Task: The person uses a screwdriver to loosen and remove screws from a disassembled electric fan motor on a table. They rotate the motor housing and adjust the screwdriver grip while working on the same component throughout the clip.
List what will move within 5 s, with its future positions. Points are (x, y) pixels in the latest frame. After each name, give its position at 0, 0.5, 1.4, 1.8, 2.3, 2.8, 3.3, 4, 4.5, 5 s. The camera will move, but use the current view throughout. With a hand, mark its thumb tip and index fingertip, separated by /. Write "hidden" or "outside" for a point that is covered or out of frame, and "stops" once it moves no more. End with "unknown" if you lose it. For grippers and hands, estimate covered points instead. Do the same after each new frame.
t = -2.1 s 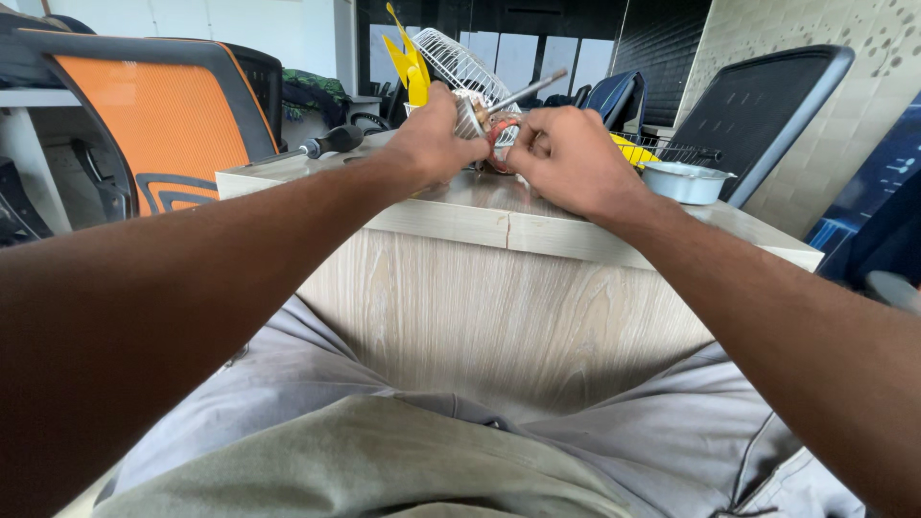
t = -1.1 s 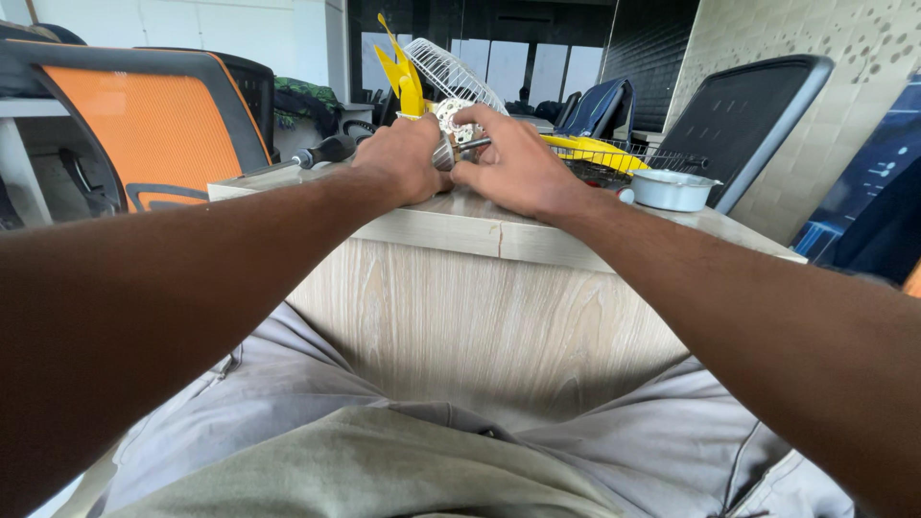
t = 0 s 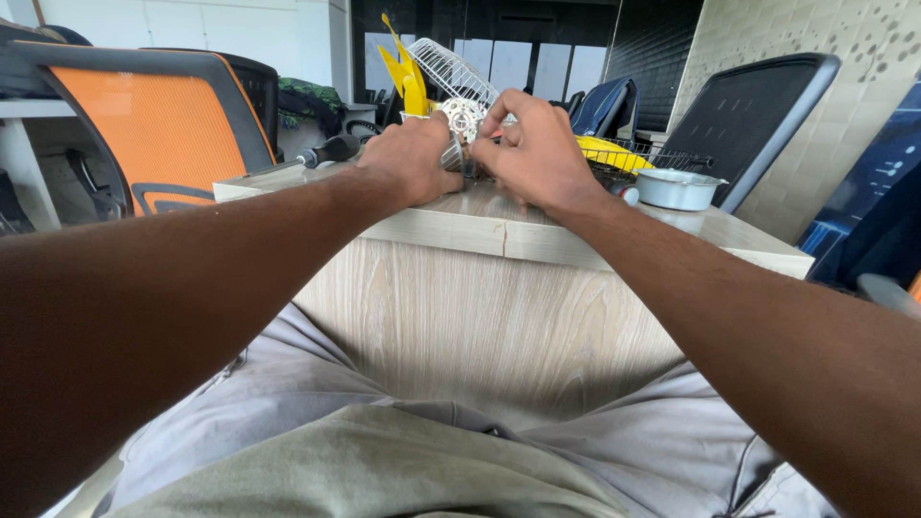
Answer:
metal motor rotor with shaft: (455, 154) (456, 153) (447, 145) (448, 143) (444, 141) (457, 139) (460, 151) (457, 149) (456, 139) (445, 130)
left hand: (455, 188)/(433, 137) (454, 184)/(441, 119) (456, 180)/(432, 119) (454, 178)/(430, 119) (454, 176)/(423, 111) (486, 164)/(436, 134) (486, 185)/(450, 138) (483, 193)/(444, 131) (455, 140)/(446, 138) (430, 117)/(437, 118)
right hand: (483, 152)/(492, 140) (484, 157)/(479, 139) (499, 148)/(508, 125) (516, 128)/(521, 128) (583, 108)/(571, 120) (531, 140)/(524, 155) (535, 140)/(525, 143) (511, 116)/(521, 129) (515, 133)/(526, 177) (450, 171)/(474, 192)

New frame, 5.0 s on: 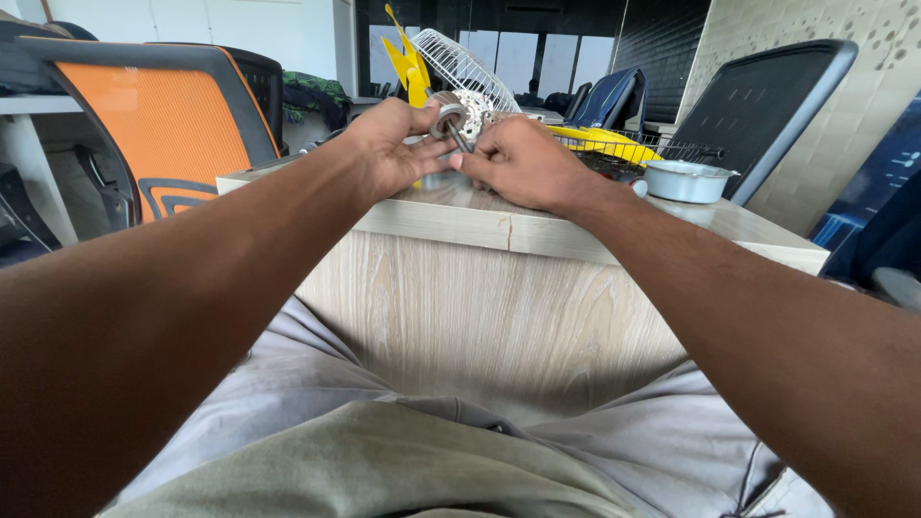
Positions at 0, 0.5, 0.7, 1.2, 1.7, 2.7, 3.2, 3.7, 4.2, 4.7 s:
metal motor rotor with shaft: (449, 121) (432, 128) (434, 131) (443, 135) (454, 143) (448, 155) stops
red and black handled screwdriver: hidden (570, 178) (572, 180) (575, 167) (558, 115) (515, 162) (516, 163) (517, 162) stops
left hand: (433, 107)/(441, 109) (418, 116)/(432, 118) (420, 116)/(432, 125) (449, 121)/(451, 129) (466, 141)/(457, 151) (455, 170)/(431, 146) stops
right hand: (454, 163)/(479, 184) (559, 116)/(571, 124) (575, 169)/(592, 162) (582, 179)/(592, 165) (571, 135)/(566, 111) (508, 173)/(508, 156) (506, 174)/(503, 156) (517, 175)/(512, 155) stops

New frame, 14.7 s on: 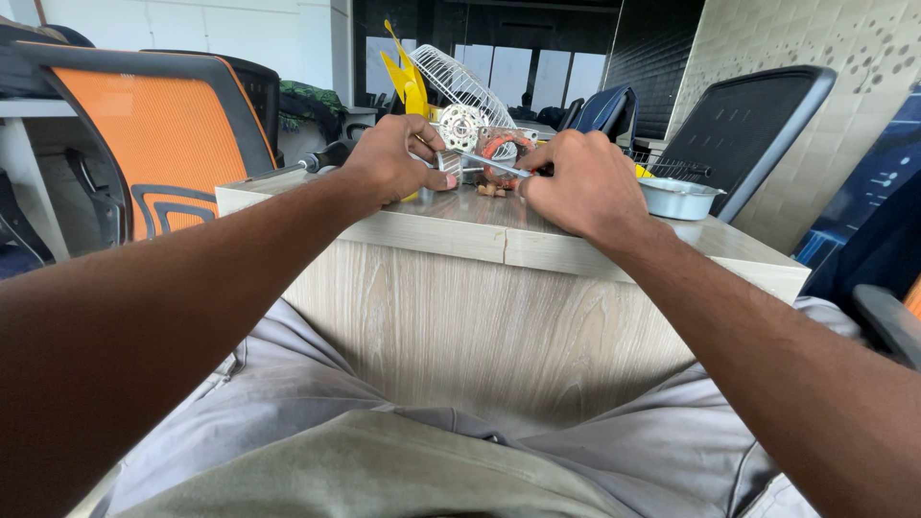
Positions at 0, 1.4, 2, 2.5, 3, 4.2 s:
metal motor rotor with shaft: (446, 165) (457, 168) (465, 168) (462, 169) (463, 168) (437, 156)
red and black handled screwdriver: (525, 174) (543, 167) (558, 183) (559, 192) (552, 194) (544, 161)
left hand: (451, 191)/(440, 155) (465, 190)/(448, 155) (474, 186)/(463, 156) (474, 190)/(469, 154) (473, 191)/(467, 153) (438, 167)/(442, 141)
right hand: (534, 192)/(524, 168) (531, 188)/(552, 163) (565, 193)/(567, 174) (556, 210)/(558, 186) (562, 208)/(553, 188) (546, 186)/(565, 165)

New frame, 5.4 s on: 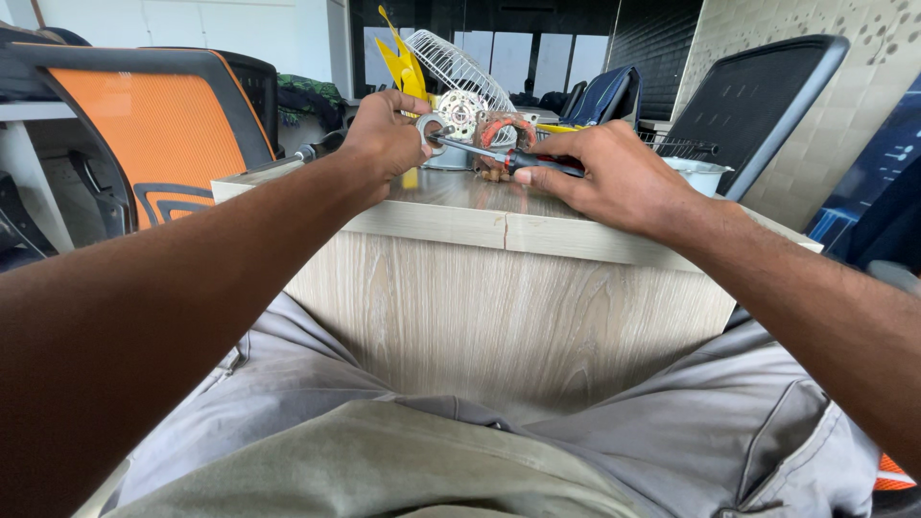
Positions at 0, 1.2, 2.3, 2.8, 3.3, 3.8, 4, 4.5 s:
red and black handled screwdriver: (514, 158) (516, 151) (541, 141) stops
left hand: (427, 148)/(427, 113) (432, 156)/(435, 118) (451, 170)/(446, 129) stops
right hand: (522, 181)/(533, 151) (527, 179)/(538, 141) (606, 122)/(607, 115) (598, 116)/(604, 132) (599, 105)/(590, 129) (600, 132)/(600, 134) (597, 110)/(589, 141) (601, 117)/(603, 130)

